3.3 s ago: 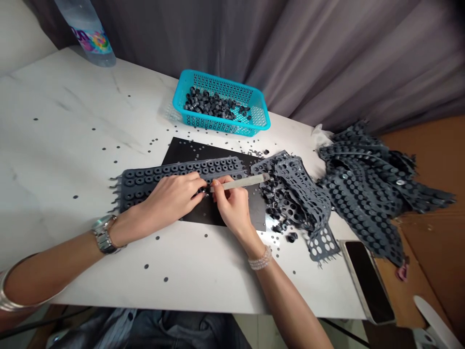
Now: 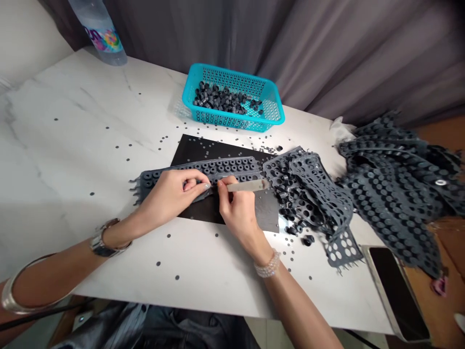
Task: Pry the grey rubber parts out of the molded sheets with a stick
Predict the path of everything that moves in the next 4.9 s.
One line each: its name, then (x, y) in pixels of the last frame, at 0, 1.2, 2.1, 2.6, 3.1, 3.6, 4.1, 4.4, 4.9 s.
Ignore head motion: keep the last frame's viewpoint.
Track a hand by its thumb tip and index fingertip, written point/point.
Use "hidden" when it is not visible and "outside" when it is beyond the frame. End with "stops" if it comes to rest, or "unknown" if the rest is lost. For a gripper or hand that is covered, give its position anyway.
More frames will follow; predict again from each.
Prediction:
flat pale stick: (243, 186) (365, 200) (243, 182) (239, 182) (255, 173) (273, 176) (276, 178) (300, 171) (298, 171)
long grey molded rubber sheet: (200, 179) (209, 185) (200, 180) (202, 180) (204, 179) (204, 179) (204, 179) (204, 179) (207, 168)
handful of small grey rubber parts: hidden hidden hidden hidden (181, 176) (182, 159) hidden hidden hidden
left hand: (207, 183)/(207, 186) (240, 154)/(246, 157) (203, 196)/(207, 196) (196, 182)/(196, 183) (188, 169)/(193, 168) (186, 148)/(201, 145) (212, 48)/(200, 57) (188, 155)/(190, 150) (199, 152)/(203, 154)
right hand: (222, 182)/(219, 190) (322, 168)/(306, 172) (217, 182)/(214, 197) (215, 182)/(212, 193) (230, 170)/(226, 181) (246, 168)/(239, 176) (251, 168)/(242, 180) (275, 160)/(265, 164) (274, 159)/(268, 164)

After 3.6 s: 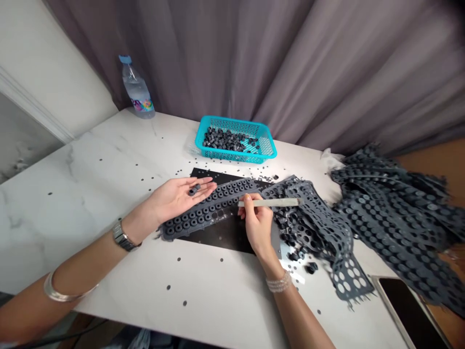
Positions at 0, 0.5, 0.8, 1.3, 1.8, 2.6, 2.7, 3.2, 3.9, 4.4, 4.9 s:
flat pale stick: (270, 203) (272, 204) (293, 198) (291, 198) (246, 199) (239, 201) (242, 199) (263, 193) (248, 200) (245, 200) (237, 201)
long grey molded rubber sheet: (212, 206) (212, 206) (212, 206) (214, 196) (211, 194) (212, 198) stops
handful of small grey rubber parts: hidden hidden hidden hidden hidden hidden hidden (202, 191) (186, 199) hidden hidden
left hand: (197, 180)/(209, 177) (218, 114)/(209, 116) (198, 185)/(199, 181) (207, 183)/(210, 184) (212, 206)/(215, 206) (210, 203)/(212, 205) (205, 196)/(206, 195) (200, 191)/(204, 191) (198, 190)/(201, 190) (200, 192)/(207, 193) (206, 208)/(209, 209)
right hand: (246, 196)/(241, 203) (250, 196)/(243, 206) (270, 189)/(263, 193) (269, 188)/(265, 192) (225, 198)/(222, 209) (220, 198)/(216, 205) (221, 198)/(217, 206) (239, 186)/(234, 193) (226, 194)/(221, 201) (222, 196)/(219, 205) (216, 200)/(215, 213)

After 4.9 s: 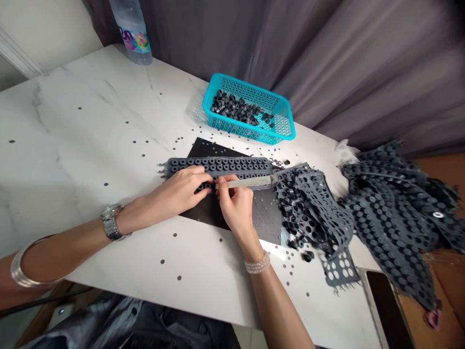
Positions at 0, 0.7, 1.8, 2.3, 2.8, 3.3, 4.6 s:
flat pale stick: (246, 182) (253, 179) (241, 182) (233, 184) (258, 180) (252, 181) (233, 183)
handful of small grey rubber parts: hidden (190, 166) hidden hidden (182, 163) (174, 167) hidden
left hand: (208, 185)/(211, 186) (196, 159)/(198, 159) (200, 189)/(204, 186) (198, 186)/(198, 191) (195, 159)/(192, 161) (190, 152)/(181, 158) (188, 189)/(191, 190)
right hand: (222, 178)/(218, 191) (229, 173)/(223, 183) (214, 179)/(210, 190) (212, 181)/(206, 189) (231, 171)/(225, 181) (223, 173)/(218, 183) (205, 180)/(200, 192)

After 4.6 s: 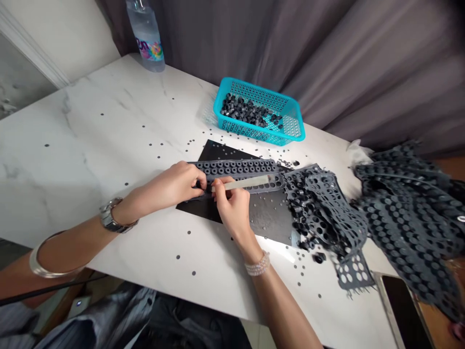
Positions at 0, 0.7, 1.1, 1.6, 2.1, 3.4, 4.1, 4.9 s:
flat pale stick: (244, 183) (236, 188) (249, 185) (290, 186) (287, 185) (323, 179) (251, 181) (241, 181)
long grey molded rubber sheet: (230, 176) (229, 176) (227, 177) (227, 177) (227, 177) (239, 172) (234, 170) (240, 170)
handful of small grey rubber parts: hidden hidden hidden (194, 162) (192, 145) hidden hidden hidden
left hand: (200, 189)/(203, 190) (200, 190)/(200, 196) (195, 161)/(195, 160) (202, 156)/(207, 156) (202, 131)/(213, 126) (233, 159)/(233, 156) (210, 187)/(213, 189) (210, 186)/(210, 188)
right hand: (217, 180)/(212, 192) (211, 184)/(205, 190) (223, 178)/(217, 186) (262, 171)/(256, 176) (261, 171)/(253, 177) (301, 167)/(289, 171) (225, 178)/(220, 188) (220, 179)/(215, 188)

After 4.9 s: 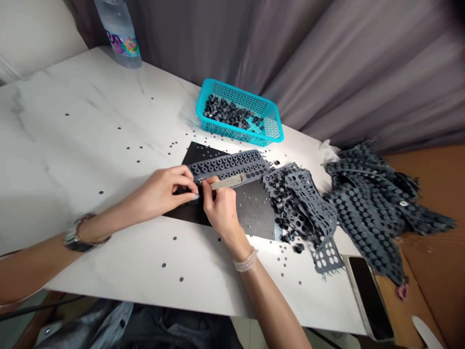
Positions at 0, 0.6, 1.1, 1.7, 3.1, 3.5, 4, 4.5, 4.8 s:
flat pale stick: (226, 182) (251, 181) (249, 182) (230, 186) (253, 181) (237, 179) (264, 182) (287, 177) (270, 177)
long grey molded rubber sheet: (224, 172) (222, 172) (222, 172) (221, 171) (220, 171) (220, 171) (218, 175) (191, 179) (182, 180)
handful of small grey rubber parts: hidden (189, 174) (188, 174) hidden (175, 170) hidden hidden hidden hidden
left hand: (195, 189)/(195, 191) (188, 173)/(192, 174) (186, 170)/(190, 173) (189, 196)/(193, 196) (179, 168)/(187, 167) (181, 165)/(177, 175) (175, 187)/(179, 186) (177, 173)/(187, 175) (231, 181)/(235, 177)
right hand: (205, 181)/(201, 191) (226, 173)/(220, 182) (222, 174)/(217, 183) (201, 186)/(197, 195) (227, 173)/(221, 181) (207, 175)/(204, 182) (238, 170)/(232, 176) (265, 169)/(256, 174) (248, 172)/(241, 181)

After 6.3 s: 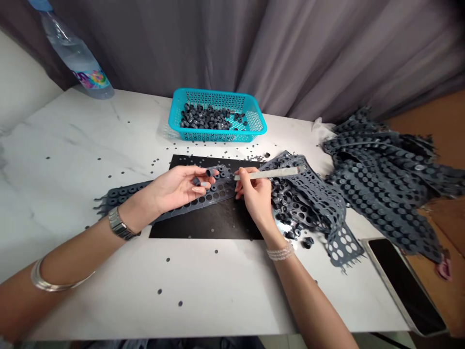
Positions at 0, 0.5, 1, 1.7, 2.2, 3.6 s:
flat pale stick: (270, 174) (275, 178) (250, 177) (252, 176) (269, 175) (241, 179)
handful of small grey rubber parts: (203, 177) (193, 177) (193, 172) (193, 165) (199, 175) hidden
left hand: (206, 173)/(212, 172) (202, 164)/(200, 171) (215, 190)/(216, 183) (203, 162)/(202, 165) (205, 171)/(209, 172) (208, 190)/(212, 192)
right hand: (242, 169)/(236, 178) (250, 167)/(241, 173) (226, 177)/(224, 188) (228, 175)/(226, 186) (242, 171)/(239, 181) (219, 179)/(217, 191)

